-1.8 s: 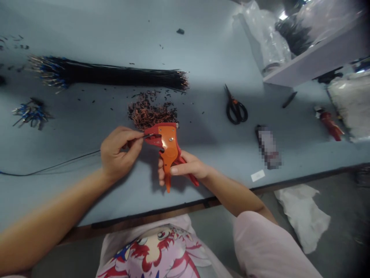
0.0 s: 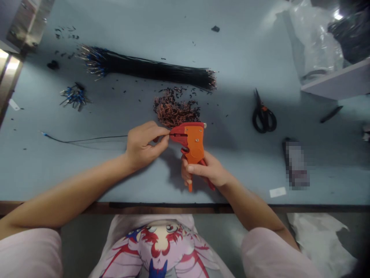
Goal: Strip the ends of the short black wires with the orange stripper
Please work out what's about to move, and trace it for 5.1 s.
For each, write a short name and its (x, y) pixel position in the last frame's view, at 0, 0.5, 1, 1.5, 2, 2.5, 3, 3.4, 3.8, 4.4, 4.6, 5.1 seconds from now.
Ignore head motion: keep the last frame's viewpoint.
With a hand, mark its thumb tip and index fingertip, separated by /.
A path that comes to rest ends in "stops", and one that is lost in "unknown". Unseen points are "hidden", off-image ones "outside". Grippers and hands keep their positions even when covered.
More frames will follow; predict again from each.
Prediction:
single black wire with blue tip: (112, 137) (117, 132) stops
left hand: (167, 135)/(170, 138) (168, 138)/(171, 140) (168, 137)/(170, 140) (168, 135)/(170, 139) (168, 135)/(167, 142) (167, 136)/(166, 143) stops
right hand: (186, 168)/(187, 169) (187, 170)/(191, 170) (188, 170)/(191, 170) (189, 172)/(188, 169) (191, 175)/(188, 169) (194, 170)/(189, 170) (194, 166)/(192, 171) (193, 166)/(190, 171) stops

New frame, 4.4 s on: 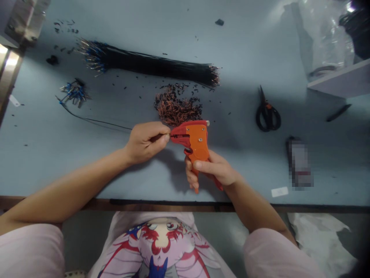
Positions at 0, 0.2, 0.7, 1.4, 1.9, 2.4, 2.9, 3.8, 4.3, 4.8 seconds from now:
orange and red wire stripper: (199, 148) (199, 148) (200, 148) (206, 141) (203, 141) (166, 162) (174, 165) (170, 163) (173, 160) (189, 136)
single black wire with blue tip: (117, 126) (117, 126) (118, 126) (111, 124) (102, 118) (96, 118) (113, 128) (108, 134) (95, 131) (99, 131)
left hand: (168, 134)/(165, 142) (168, 135)/(166, 142) (168, 135)/(166, 143) (165, 129)/(168, 131) (156, 120)/(159, 118) (164, 125)/(164, 124) (177, 148)/(179, 150) (165, 126)/(170, 122) (145, 105)/(145, 103) (146, 112)/(149, 115)
right hand: (193, 165)/(191, 171) (193, 164)/(192, 170) (193, 166)/(193, 172) (209, 163)/(191, 154) (200, 155)/(189, 151) (171, 172)/(175, 154) (195, 151)/(193, 152) (179, 164)/(182, 150) (182, 169)/(182, 156) (196, 140)/(177, 143)

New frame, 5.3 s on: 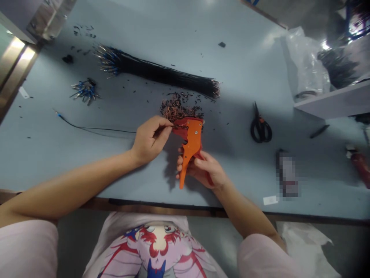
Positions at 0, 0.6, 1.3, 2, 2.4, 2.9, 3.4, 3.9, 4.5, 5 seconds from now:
orange and red wire stripper: (193, 144) (196, 146) (196, 146) (199, 149) (199, 149) (199, 148) (177, 161) (169, 165) (172, 167) (172, 167)
single black wire with blue tip: (119, 130) (120, 131) (119, 131) (123, 130) (123, 130) (123, 130) (104, 123) (116, 128) (120, 129) (113, 113)
left hand: (169, 128)/(172, 129) (170, 131)/(172, 132) (171, 131)/(171, 134) (171, 135)/(171, 139) (171, 135)/(173, 139) (171, 131)/(173, 132) (153, 104)/(150, 107) (175, 141)/(178, 140) (178, 153)/(177, 154) (165, 126)/(163, 130)
right hand: (194, 160)/(182, 151) (199, 158)/(184, 155) (196, 158)/(185, 157) (196, 161)/(189, 164) (196, 161)/(188, 165) (207, 163)/(184, 161) (179, 175)/(180, 160) (179, 165)/(184, 160) (190, 156)/(187, 156) (216, 141)/(211, 141)

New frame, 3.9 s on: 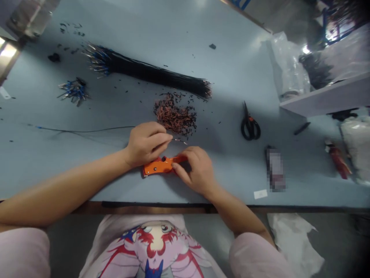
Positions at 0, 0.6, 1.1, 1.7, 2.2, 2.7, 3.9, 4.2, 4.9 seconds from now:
orange and red wire stripper: (164, 165) (167, 167) (167, 167) (167, 167) (167, 167) (167, 167) (167, 167) (167, 167) (173, 156)
single black wire with blue tip: (108, 129) (113, 130) (104, 114) (111, 117) (108, 118) (110, 120) (121, 132) (92, 126) (80, 133)
left hand: (169, 141)/(172, 140) (173, 153)/(171, 154) (159, 126)/(157, 130) (165, 130)/(167, 130) (164, 130)/(166, 130) (164, 129)/(165, 129) (173, 150)/(178, 148) (157, 120)/(159, 118) (143, 106)/(143, 106)
right hand: (173, 164)/(178, 159) (184, 155)/(181, 156) (208, 140)/(204, 140) (211, 130)/(226, 114) (215, 129)/(215, 122) (185, 148)/(182, 146) (189, 152)/(187, 154) (192, 155)/(189, 158) (182, 167)/(180, 154)

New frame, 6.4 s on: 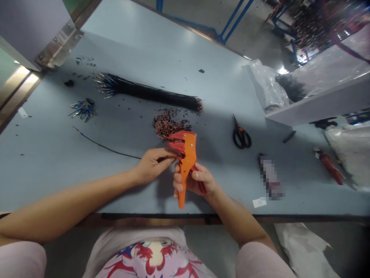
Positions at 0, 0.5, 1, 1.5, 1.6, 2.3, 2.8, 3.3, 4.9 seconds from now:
orange and red wire stripper: (188, 161) (188, 161) (188, 161) (189, 159) (189, 156) (185, 151) (184, 154) (185, 157) hidden
single black wire with blue tip: (124, 154) (124, 155) (124, 155) (126, 155) (126, 155) (119, 141) (117, 138) (55, 141) (124, 155)
left hand: (174, 158)/(181, 159) (174, 159)/(182, 160) (174, 160)/(181, 162) (174, 157)/(181, 157) (174, 156)/(178, 156) (164, 144)/(165, 143) (161, 136)/(160, 135) (134, 135)/(135, 130) (117, 158)/(121, 155)
right hand: (193, 173)/(178, 170) (192, 170)/(181, 172) (190, 169)/(182, 175) (191, 162)/(185, 173) (189, 157)/(186, 168) (191, 162)/(177, 161) (184, 168)/(175, 162) (184, 170)/(177, 163) unknown

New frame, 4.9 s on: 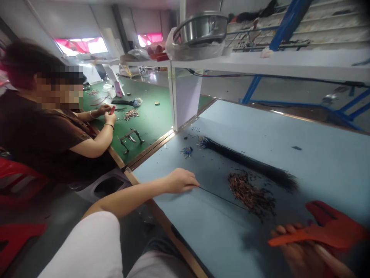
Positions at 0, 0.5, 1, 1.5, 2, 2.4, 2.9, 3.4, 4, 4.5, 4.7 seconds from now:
orange and red wire stripper: hidden (280, 226) (288, 225) (289, 226) (269, 223) (271, 229) (266, 231) (268, 232) (267, 232) (269, 233) (270, 235)
single black wire with blue tip: (201, 188) (192, 191) (200, 196) (197, 193) (193, 187) (199, 187) (196, 185) stops
left hand: (197, 187)/(199, 188) (220, 216)/(228, 210) (241, 221)/(243, 222) (238, 203)/(240, 206) (236, 189)/(239, 192) (241, 196)/(245, 196) (241, 199)/(245, 200) (243, 201)/(247, 202) (242, 198)/(244, 200) (243, 200)/(243, 202) (244, 201)/(244, 204)

